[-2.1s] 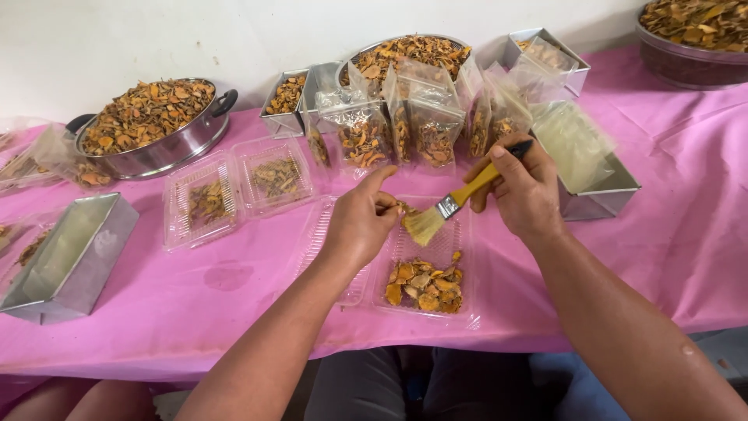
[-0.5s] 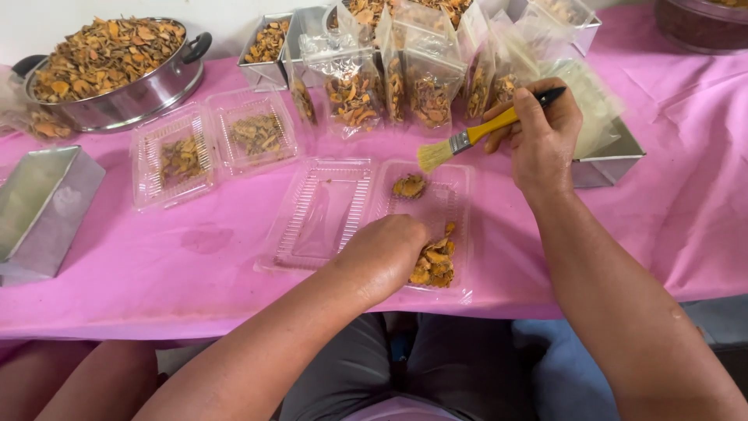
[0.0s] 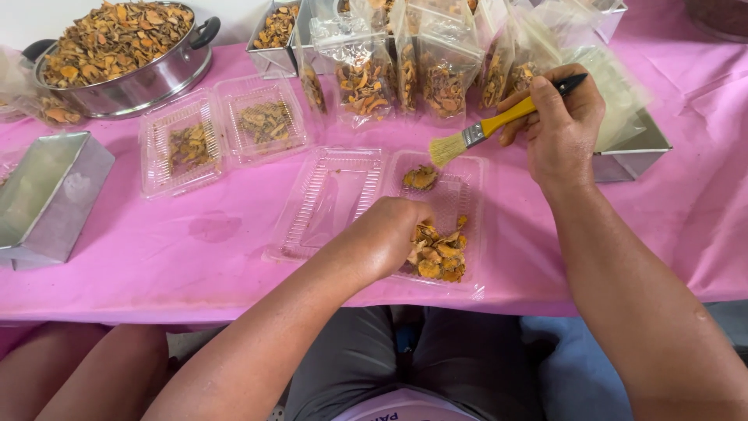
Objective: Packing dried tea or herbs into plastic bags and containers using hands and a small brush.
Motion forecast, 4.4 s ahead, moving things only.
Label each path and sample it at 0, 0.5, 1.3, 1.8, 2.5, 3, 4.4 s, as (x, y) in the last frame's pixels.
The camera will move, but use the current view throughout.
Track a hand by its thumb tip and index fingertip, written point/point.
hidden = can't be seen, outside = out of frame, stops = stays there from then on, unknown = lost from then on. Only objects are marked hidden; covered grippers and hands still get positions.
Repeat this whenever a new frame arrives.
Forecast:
yellow-handled brush: (499, 122) (469, 167) (483, 119) (506, 126) (508, 123) (502, 128) (485, 126)
pale dried herb slice: hidden (406, 196) (406, 161) (424, 154) (428, 164) (428, 164) hidden
left hand: (393, 238)/(438, 235) (395, 203)/(406, 169) (399, 168)/(389, 127) (416, 159)/(423, 147) (420, 245)/(431, 249) (435, 262)/(439, 250) (392, 168)/(359, 130)
right hand: (535, 82)/(543, 85) (489, 123)/(494, 126) (536, 79)/(531, 82) (542, 83)/(539, 87) (550, 83)/(542, 89) (535, 91)/(530, 96) (541, 100)/(531, 98)

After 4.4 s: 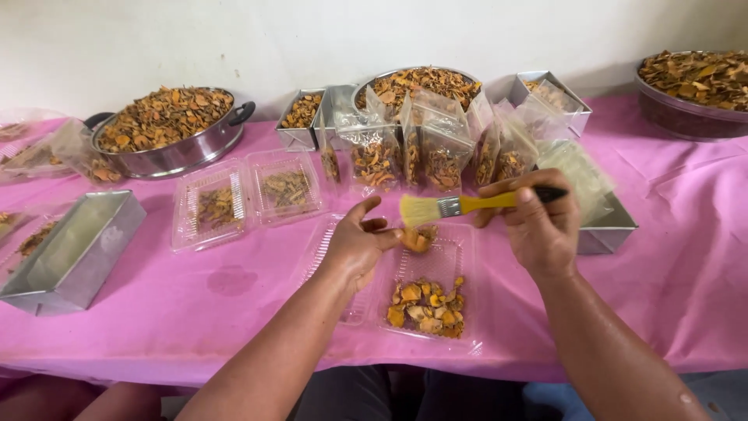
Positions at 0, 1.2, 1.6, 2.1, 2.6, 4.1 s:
yellow-handled brush: (479, 203) (459, 217) (454, 214) (464, 223) (480, 210) (484, 209)
round orange dried herb slice: (408, 236) (449, 227) (427, 236) (392, 225) (420, 237) hidden
left hand: (400, 234)/(371, 200) (427, 245)/(431, 200) (420, 237)/(421, 233) (387, 230)/(388, 225) (420, 239)/(421, 234) (406, 290)/(408, 292)
right hand: (524, 186)/(516, 184) (455, 231)/(454, 226) (452, 228)/(449, 221) (484, 217)/(472, 215) (488, 200)/(477, 202) (490, 197)/(480, 198)

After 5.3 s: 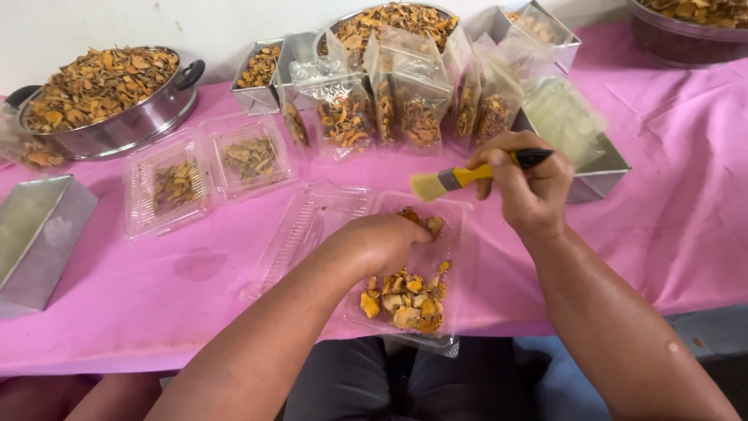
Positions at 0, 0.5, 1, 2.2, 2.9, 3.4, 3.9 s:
yellow-handled brush: (477, 173) (443, 187) (440, 184) (445, 181) (453, 181) (473, 167) (453, 162)
clear plastic clamshell container: (359, 260) (362, 240) stops
broad orange dried herb slice: hidden hidden hidden hidden (384, 221) (387, 200) (393, 193)
left hand: (396, 256)/(426, 246) (389, 268)/(431, 268) (375, 271)/(399, 266) (370, 262)/(378, 264) (375, 222)/(387, 208) (380, 196)/(377, 190) (381, 193)/(379, 184)
right hand: (495, 150)/(482, 160) (445, 170)/(436, 181) (440, 169)/(432, 177) (448, 167)/(442, 176) (457, 166)/(445, 173) (499, 150)/(482, 151) (486, 131)/(472, 140)

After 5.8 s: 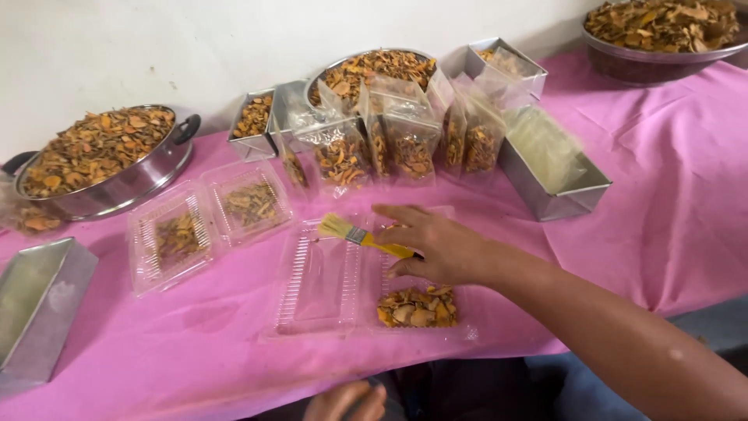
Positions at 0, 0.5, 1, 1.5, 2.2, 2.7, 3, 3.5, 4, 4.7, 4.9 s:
yellow-handled brush: (374, 242) (390, 233) (390, 233) (390, 233) (395, 238) (389, 233) (403, 181) (410, 166) (397, 195) (410, 192) (417, 172)
left hand: (375, 409)/(383, 391) (393, 336)/(397, 309) (366, 332)/(402, 304) (368, 329)/(404, 302) (392, 346)/(413, 302) (389, 320)/(414, 285) (420, 298)/(428, 302) (434, 281)/(441, 280) (440, 290)/(441, 288) (354, 229)/(346, 194) (355, 222)/(342, 195)
right hand: (394, 274)/(374, 238) (422, 322)/(392, 301) (437, 320)/(421, 303) (388, 321)/(368, 288) (397, 227)/(391, 231) (415, 237)/(410, 227) (429, 177)/(429, 171) (433, 161)/(436, 159) (426, 193)/(414, 187) (438, 181)/(430, 167) (439, 163)/(435, 154)

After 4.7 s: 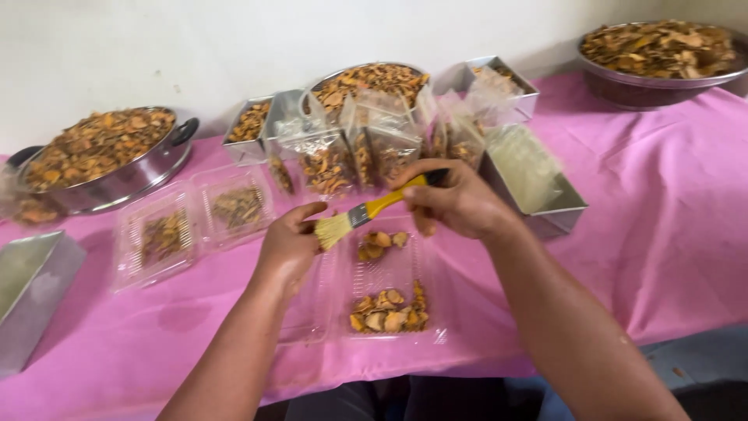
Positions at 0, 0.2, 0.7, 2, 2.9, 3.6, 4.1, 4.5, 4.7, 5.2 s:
yellow-handled brush: (379, 206) (387, 186) (394, 176) (417, 161) (420, 158) (418, 177) (394, 200) (407, 179) (426, 162) (419, 185)
thin dried herb slice: (320, 237) (330, 235) (334, 222) hidden hidden hidden hidden hidden hidden hidden
light orange dried herb slice: hidden hidden hidden hidden hidden (357, 239) (335, 239) (341, 225) (360, 228) (369, 235)
left hand: (328, 239)/(323, 205) (328, 233)/(318, 206) (332, 229)/(319, 194) (387, 250)/(397, 256) (374, 309)/(388, 321) (354, 239)/(351, 241) (331, 237)/(339, 224) (339, 231)/(337, 219) (358, 230)/(360, 228) (365, 235)/(359, 241)
right hand: (405, 196)/(398, 182) (407, 179)/(404, 170) (426, 154)/(417, 155) (442, 151)/(439, 151) (447, 148)/(442, 149) (446, 146)/(430, 161) (406, 173)/(409, 183) (439, 142)/(440, 160) (454, 128)/(456, 147) (429, 152)/(434, 165)

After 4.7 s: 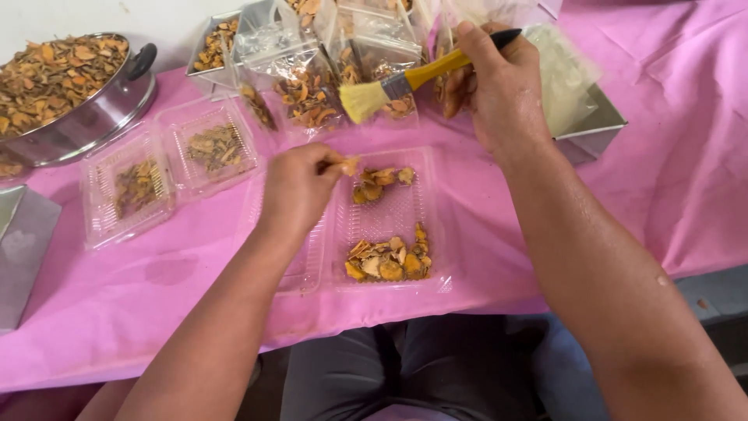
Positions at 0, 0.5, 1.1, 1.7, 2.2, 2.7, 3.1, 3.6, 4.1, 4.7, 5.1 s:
yellow-handled brush: (423, 75) (415, 107) (401, 123) (404, 108) (401, 99) (398, 108) (440, 61) (445, 58) (434, 64) (393, 111) (415, 80)
light orange dried herb slice: (348, 165) (361, 173) hidden hidden hidden hidden hidden hidden hidden hidden hidden
small orange dried herb slice: hidden hidden hidden hidden (353, 167) (339, 161) (360, 147) hidden hidden hidden hidden
yellow dried herb slice: hidden hidden hidden hidden hidden hidden hidden hidden hidden (335, 166) (332, 149)
left hand: (346, 168)/(348, 165) (357, 172)/(350, 180) (380, 265)/(409, 237) (374, 234)/(398, 242) (341, 165)/(344, 141) (329, 164)/(314, 128) (362, 142)/(375, 122) (369, 197)/(388, 198) (394, 230)/(382, 230) (327, 160)/(331, 158) (324, 151)/(327, 147)
right hand: (460, 25)/(463, 53) (427, 62)/(433, 79) (404, 90)/(418, 110) (414, 68)/(421, 90) (429, 49)/(432, 70) (422, 62)/(432, 84) (483, 18)/(486, 38) (488, 18)/(496, 36) (474, 16)/(483, 36) (416, 66)/(425, 85) (455, 35)/(452, 55)

